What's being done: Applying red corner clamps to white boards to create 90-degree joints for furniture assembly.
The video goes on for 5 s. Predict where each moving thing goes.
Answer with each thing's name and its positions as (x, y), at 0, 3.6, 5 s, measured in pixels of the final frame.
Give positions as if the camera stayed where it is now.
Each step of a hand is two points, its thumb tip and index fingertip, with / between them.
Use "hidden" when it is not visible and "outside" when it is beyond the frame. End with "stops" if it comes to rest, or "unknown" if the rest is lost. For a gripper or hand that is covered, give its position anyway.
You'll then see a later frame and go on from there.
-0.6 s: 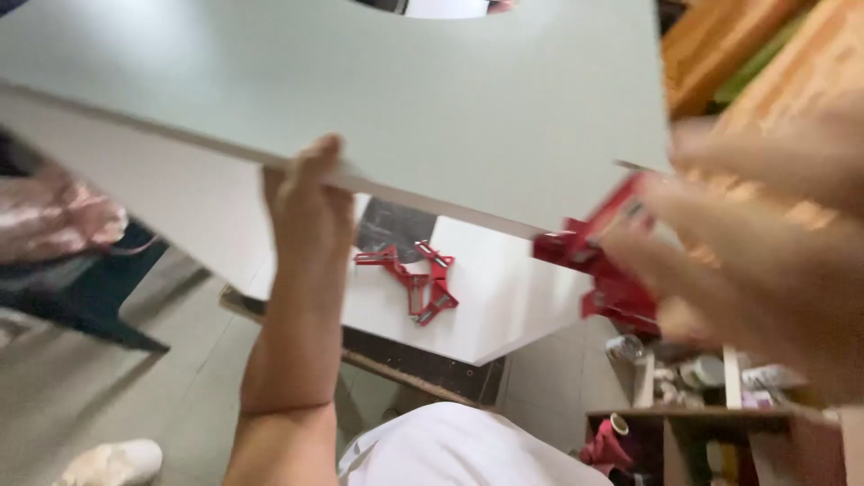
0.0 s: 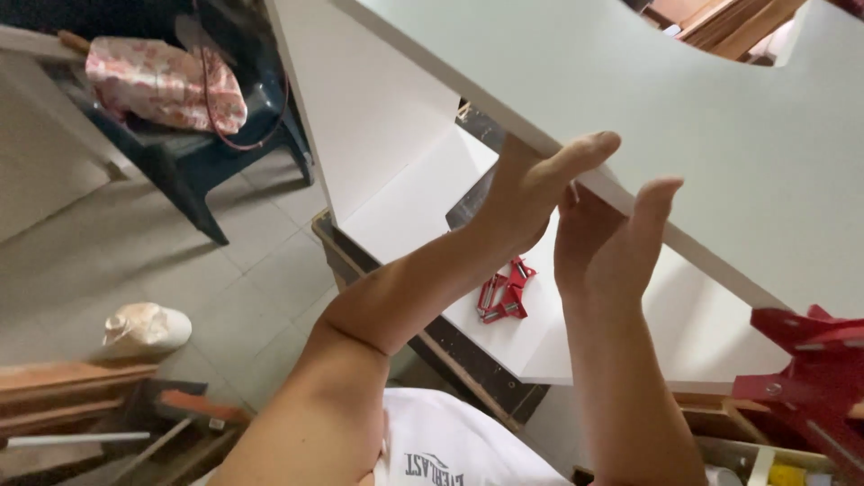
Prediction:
white board with U-shaped cutout: (675, 128) outside outside
left hand: (607, 157)/(589, 117) outside outside

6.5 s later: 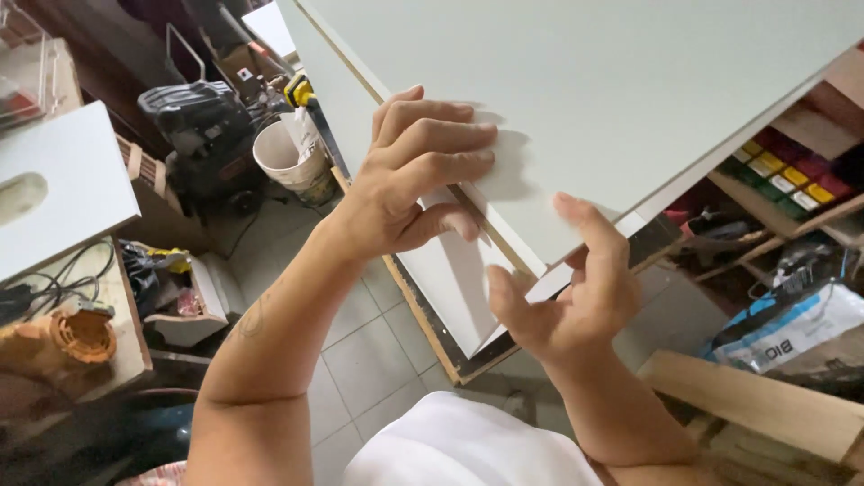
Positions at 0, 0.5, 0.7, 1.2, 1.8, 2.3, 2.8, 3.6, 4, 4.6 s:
white board with U-shaped cutout: (581, 68) (551, 51) (552, 45) (549, 49) (551, 59) (552, 67) (568, 62) (569, 62) (564, 58) (565, 55)
left hand: (472, 232)/(488, 166) (476, 225)/(479, 161) (478, 224)/(479, 161) (485, 233)/(482, 166) (484, 242)/(478, 174) (482, 239)/(475, 172) (481, 236)/(473, 168) stops
right hand: (509, 261)/(569, 207) (511, 255)/(560, 196) (514, 255)/(560, 200) (496, 254)/(539, 212) (487, 250)/(509, 243) (522, 284)/(537, 235) (521, 280)/(535, 225) (495, 271)/(543, 215) (504, 261)/(540, 221) (511, 255)/(543, 222)

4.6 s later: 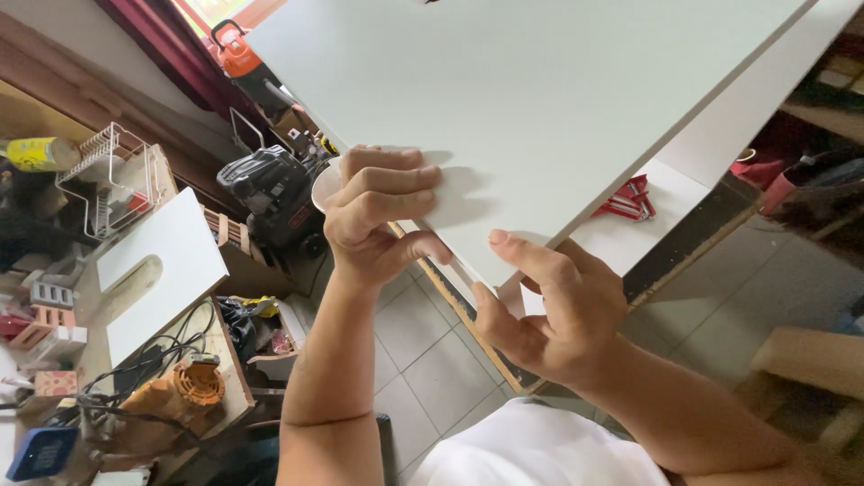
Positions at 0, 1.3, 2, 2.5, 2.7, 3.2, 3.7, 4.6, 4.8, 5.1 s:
white board with U-shaped cutout: (486, 81) (483, 147) (441, 196) (477, 198) (517, 153) (522, 99) (459, 123) (415, 146) (404, 142) (407, 146)
red corner clamp: (632, 198) (635, 194) hidden hidden hidden (738, 245) (631, 269) (538, 306) (517, 314) (514, 313)
left hand: (446, 257)/(428, 205) (410, 245)/(400, 219) (296, 208)/(319, 225) (349, 299)/(339, 275) (411, 242)/(411, 237) (444, 268)/(423, 216) (441, 270)/(423, 221) (426, 274)/(408, 222) stops
right hand: (481, 280)/(504, 243) (643, 227)/(647, 229) (639, 223)/(641, 230) (603, 202)/(612, 205) (634, 208)/(645, 225) (697, 310)/(658, 287) (619, 368)/(575, 354) (535, 373)/(490, 376) (523, 374)/(462, 389) (515, 357)/(473, 377)

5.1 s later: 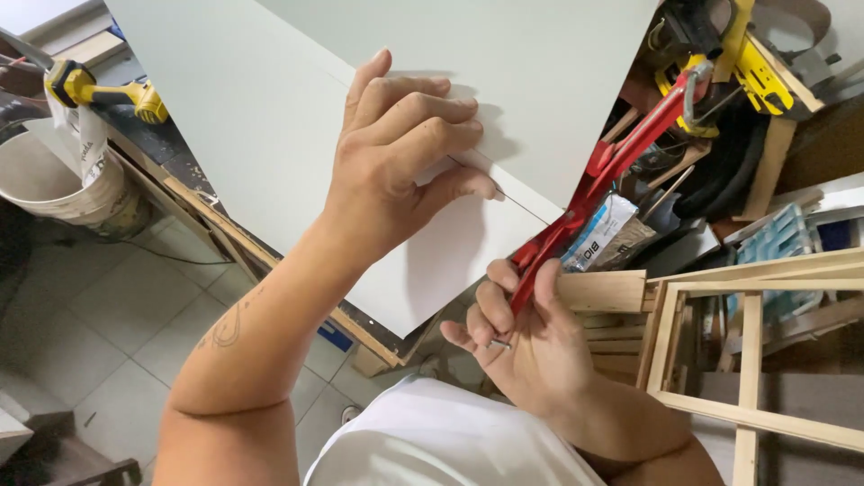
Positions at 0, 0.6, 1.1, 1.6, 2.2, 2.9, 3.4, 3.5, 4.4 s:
white board with U-shaped cutout: (506, 54) (509, 50) (504, 44) (509, 52) (476, 13) (552, 14) (566, 11) (572, 7) outside
red corner clamp: (578, 216) (578, 209) (577, 213) (565, 217) (557, 219) (590, 199) (575, 202) (582, 202) (569, 207)
left hand: (501, 188)/(468, 143) (501, 184)/(469, 141) (498, 187)/(468, 143) (497, 184)/(469, 141) (495, 185)/(466, 142) (500, 179)/(477, 136) (509, 178)/(490, 142) (512, 179)/(494, 142) (776, 98)/(761, 99)
right hand: (550, 263)/(511, 293) (533, 259)/(475, 292) (525, 267)/(486, 305) (519, 289)/(546, 297) (527, 260)/(575, 207) (561, 242)/(697, 86) (579, 245)/(574, 121) (582, 244)/(608, 109) (565, 230)/(590, 161)

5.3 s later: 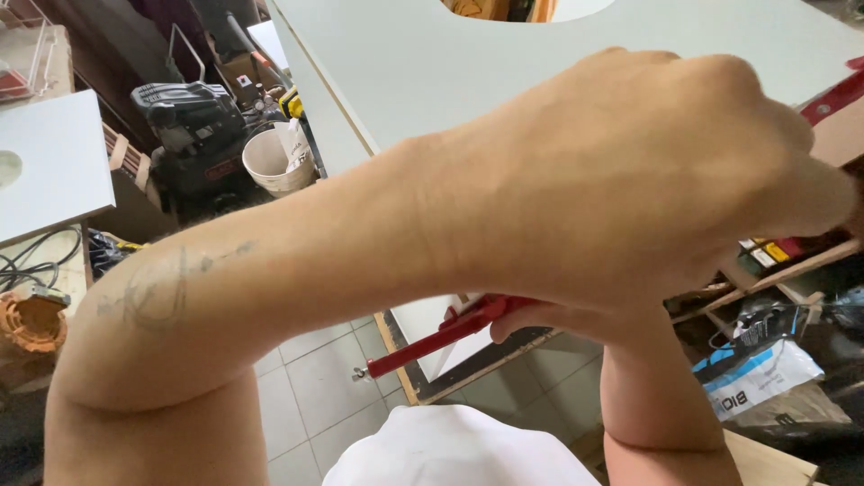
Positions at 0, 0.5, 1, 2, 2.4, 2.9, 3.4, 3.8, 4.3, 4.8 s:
white board with U-shaped cutout: (513, 68) (646, 91) (498, 80) (451, 72) (533, 98) (526, 95) (518, 108) (520, 102) (507, 104) (513, 108)
red corner clamp: (479, 316) (512, 295) (391, 367) (469, 326) (514, 304) stops
left hand: (691, 216)/(749, 207) (642, 204)/(523, 195) (763, 289)/(698, 240) (568, 266)/(625, 229) (387, 354)/(443, 236) (447, 295)/(469, 240) (462, 298)/(461, 246) (465, 299)/(459, 249) (462, 295)/(456, 255) (468, 300)/(455, 255)
right hand: (500, 319)/(547, 245) (492, 326)/(519, 277) (523, 229)/(582, 218) (508, 327)/(576, 216) (504, 346)/(563, 212) (506, 347)/(563, 210) (509, 343)/(587, 192) (485, 328)/(587, 193) (482, 326)/(535, 222) (496, 370)/(539, 218)

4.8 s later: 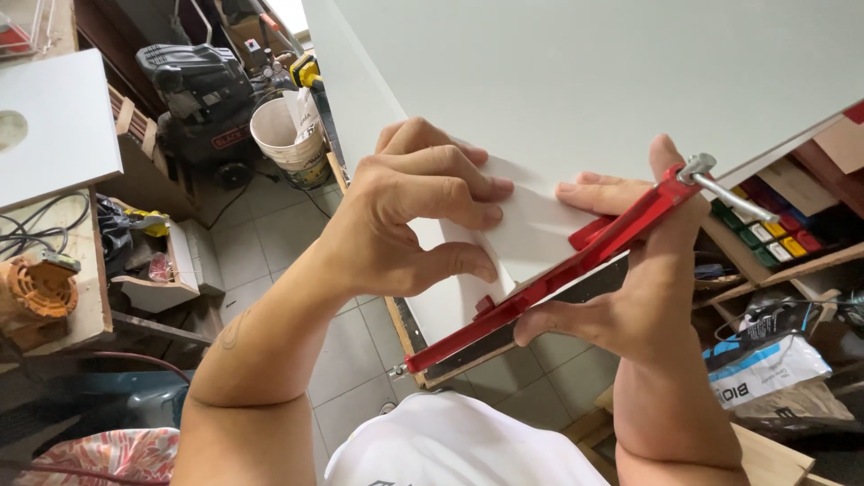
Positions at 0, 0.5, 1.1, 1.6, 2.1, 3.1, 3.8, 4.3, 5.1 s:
white board with U-shaped cutout: (567, 68) (567, 74) (577, 76) (575, 76) (573, 82) (564, 92) (603, 156) (653, 131) (648, 123)
red corner clamp: (547, 283) (546, 288) (548, 288) (554, 288) (550, 286) (544, 287) (565, 283) (556, 286) (554, 280)
left hand: (503, 277)/(492, 228) (501, 281)/(494, 228) (502, 281)/(489, 235) (502, 275)/(493, 232) (503, 275)/(491, 232) (500, 270)/(490, 228) (394, 383)/(404, 347) (412, 353)/(411, 342) (424, 365)/(420, 348)
right hand: (527, 351)/(581, 193) (529, 323)/(587, 196) (535, 330)/(637, 171) (532, 292)/(722, 187) (552, 306)/(589, 283) (483, 293)/(535, 247) (501, 282)/(543, 244) (498, 288)/(536, 249) (494, 286)/(532, 239)

